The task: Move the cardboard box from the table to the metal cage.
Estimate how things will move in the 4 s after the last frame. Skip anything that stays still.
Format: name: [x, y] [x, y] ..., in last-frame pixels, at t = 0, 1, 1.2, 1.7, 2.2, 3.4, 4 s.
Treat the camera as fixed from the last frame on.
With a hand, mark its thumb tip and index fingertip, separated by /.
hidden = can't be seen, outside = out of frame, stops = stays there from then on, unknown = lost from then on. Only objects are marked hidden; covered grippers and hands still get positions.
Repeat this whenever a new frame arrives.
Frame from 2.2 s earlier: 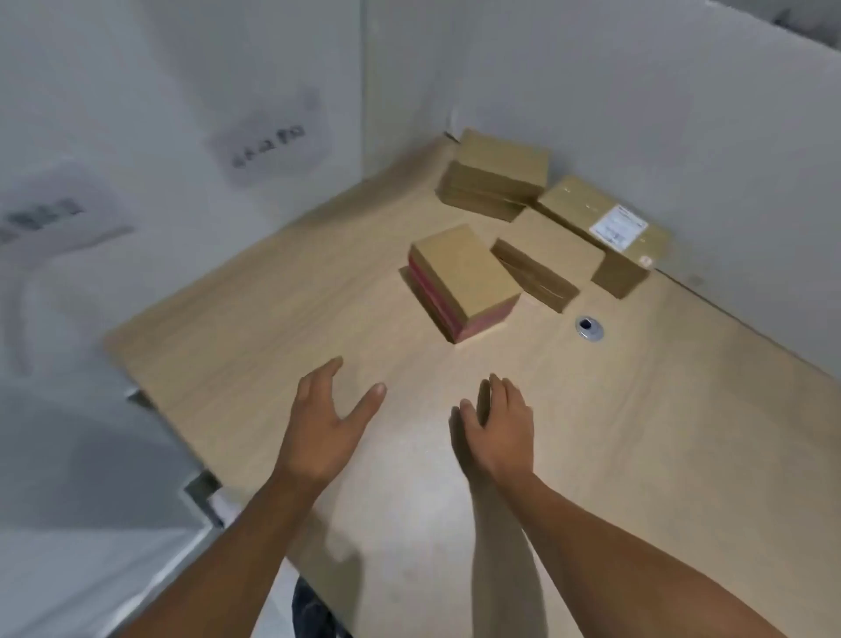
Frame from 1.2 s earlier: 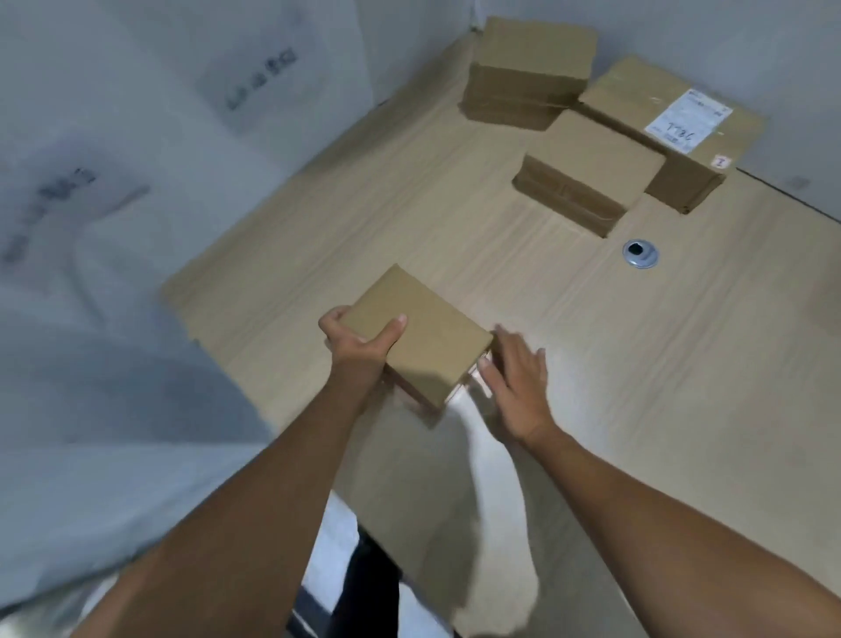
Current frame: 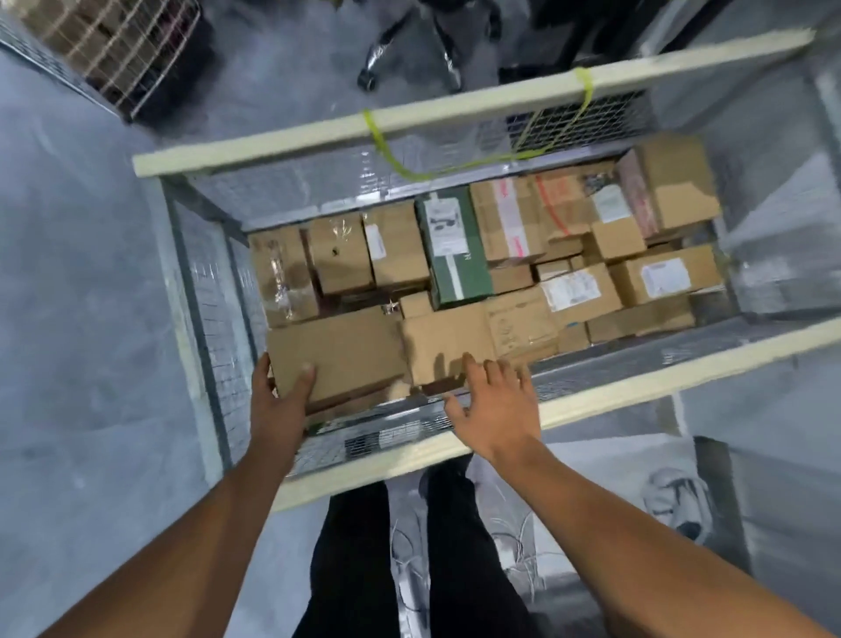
small cardboard box with red sides: [339, 360] [352, 367] [355, 374] stops
left hand: [313, 360]/[280, 347] [348, 348]/[312, 338] [407, 342]/[374, 317] outside outside outside outside
right hand: [450, 392]/[469, 354] [426, 397]/[447, 358] [493, 389]/[508, 357] outside outside outside outside

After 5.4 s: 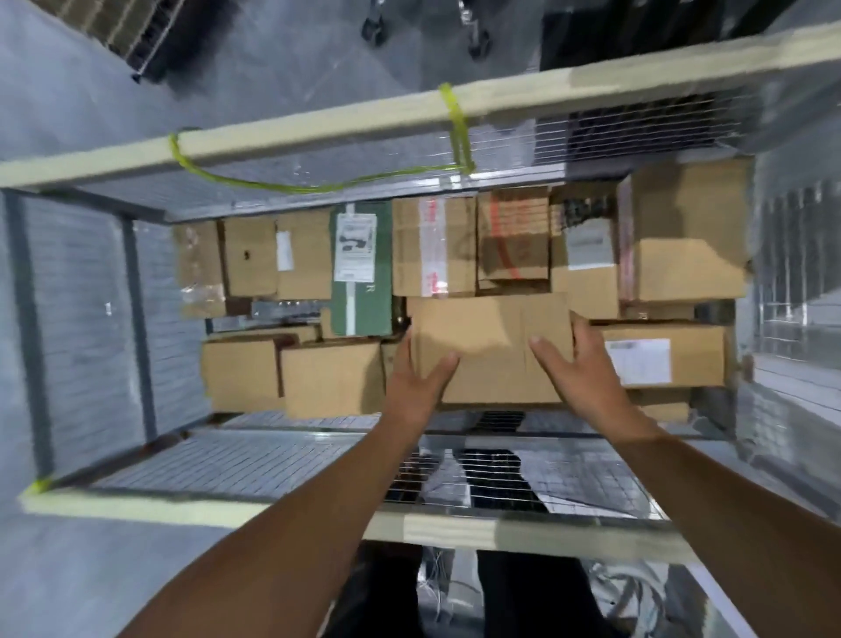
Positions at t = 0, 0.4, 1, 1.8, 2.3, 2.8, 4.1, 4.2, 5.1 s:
plain cardboard box: [490, 349] [323, 371] [207, 311] [227, 339] [227, 345] [234, 346] [244, 338] [238, 332] [239, 351]
left hand: [456, 350]/[417, 330] [279, 385]/[258, 357] [161, 318]/[158, 307] [186, 346]/[180, 336] [182, 335]/[182, 328] [163, 306]/[195, 323] [190, 290]/[210, 307] [174, 283]/[203, 300] [193, 295]/[211, 306]
right hand: [534, 336]/[558, 311] [343, 352]/[385, 303] [209, 304]/[240, 274] [227, 332]/[263, 306] [240, 337]/[258, 325] [235, 325]/[267, 307] [233, 307]/[263, 303] [233, 303]/[263, 298] [236, 327]/[266, 318]

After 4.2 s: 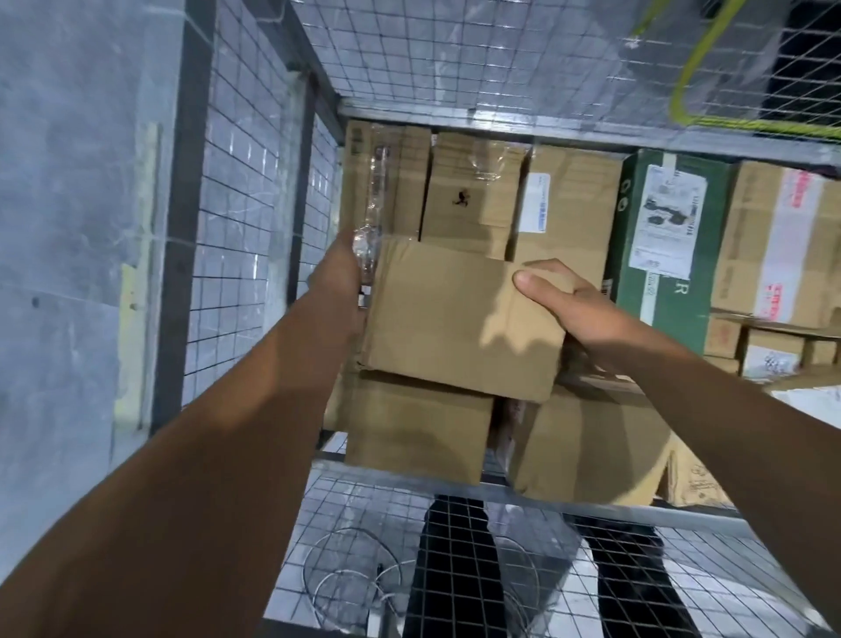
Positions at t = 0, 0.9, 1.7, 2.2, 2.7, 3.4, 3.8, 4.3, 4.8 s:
plain cardboard box: [464, 320] [472, 352] [470, 353] [462, 330] stops
left hand: [366, 218]/[379, 256] [370, 244]/[379, 267] [394, 284]/[405, 298] [359, 247]/[417, 295] [408, 274]/[374, 300] outside unknown
right hand: [516, 273]/[511, 272] [525, 317]/[517, 305] [512, 319]/[529, 323] [510, 286]/[523, 288] [492, 290]/[535, 294] outside unknown

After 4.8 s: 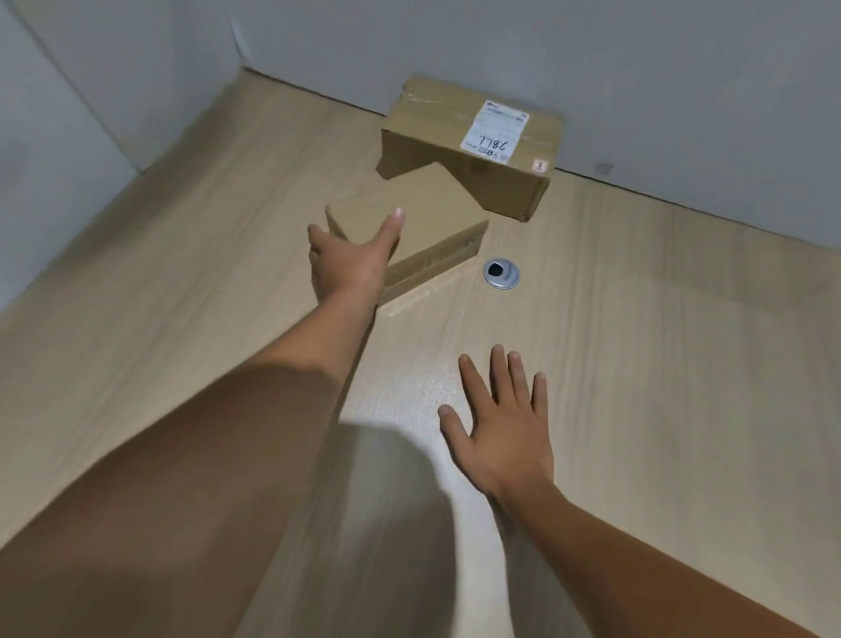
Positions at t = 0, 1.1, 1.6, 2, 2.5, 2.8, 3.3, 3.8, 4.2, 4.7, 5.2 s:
small taped cardboard box: [410, 228] hidden hidden outside outside outside stops
long cardboard box with 7786 label: [470, 142] [470, 142] [470, 142] [470, 142] [470, 142] [470, 142] [470, 142] [470, 142] [470, 142] [471, 160] [397, 373]

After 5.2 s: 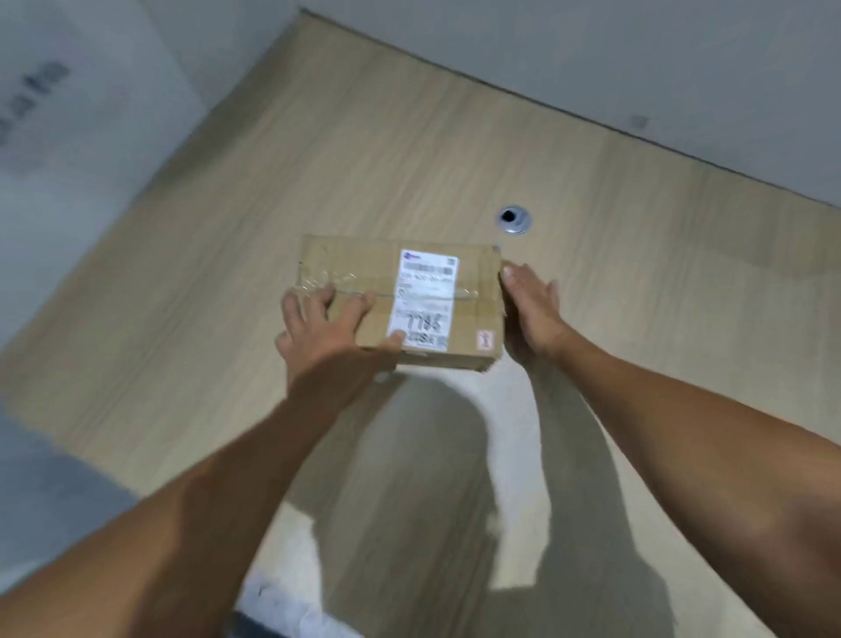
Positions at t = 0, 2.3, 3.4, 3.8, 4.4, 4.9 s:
long cardboard box with 7786 label: [401, 300] outside outside outside outside outside
left hand: [400, 340]/[367, 307] outside outside outside outside outside
right hand: [494, 274]/[493, 267] outside outside outside outside outside

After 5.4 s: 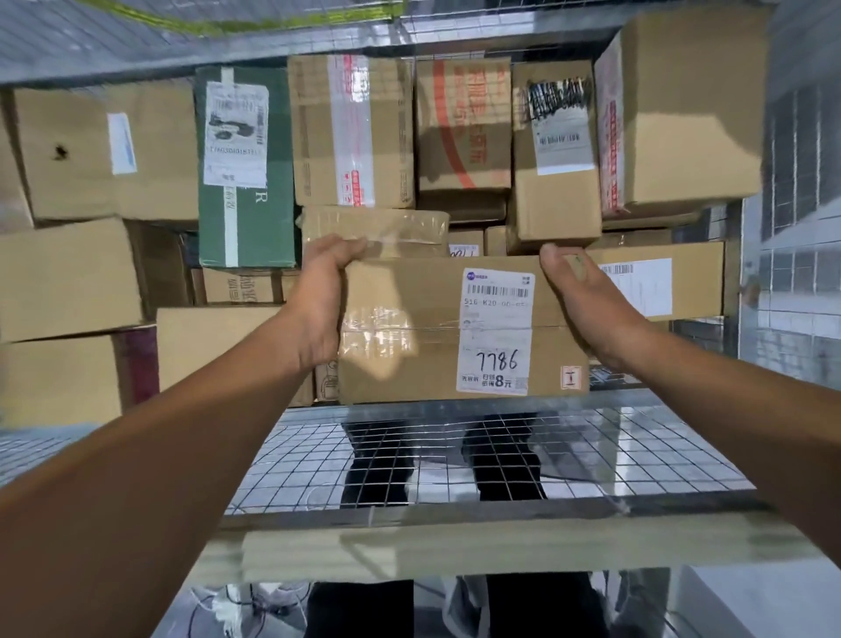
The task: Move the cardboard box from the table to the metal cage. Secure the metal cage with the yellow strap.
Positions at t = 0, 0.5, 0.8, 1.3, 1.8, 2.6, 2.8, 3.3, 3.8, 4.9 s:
long cardboard box with 7786 label: [460, 326] [438, 326] [432, 322] [446, 328] stops
yellow strap: [250, 24] [250, 24] [250, 24] [250, 24] outside outside outside outside [6, 242] [93, 241]
left hand: [363, 243]/[376, 250] [354, 246]/[321, 257] [347, 231]/[315, 248] [177, 104]/[163, 111] outside outside outside outside outside outside
right hand: [541, 241]/[530, 252] [513, 253]/[525, 255] [498, 253]/[524, 229] [335, 49]/outside outside outside outside outside outside/[31, 427] [38, 419]/[65, 407]

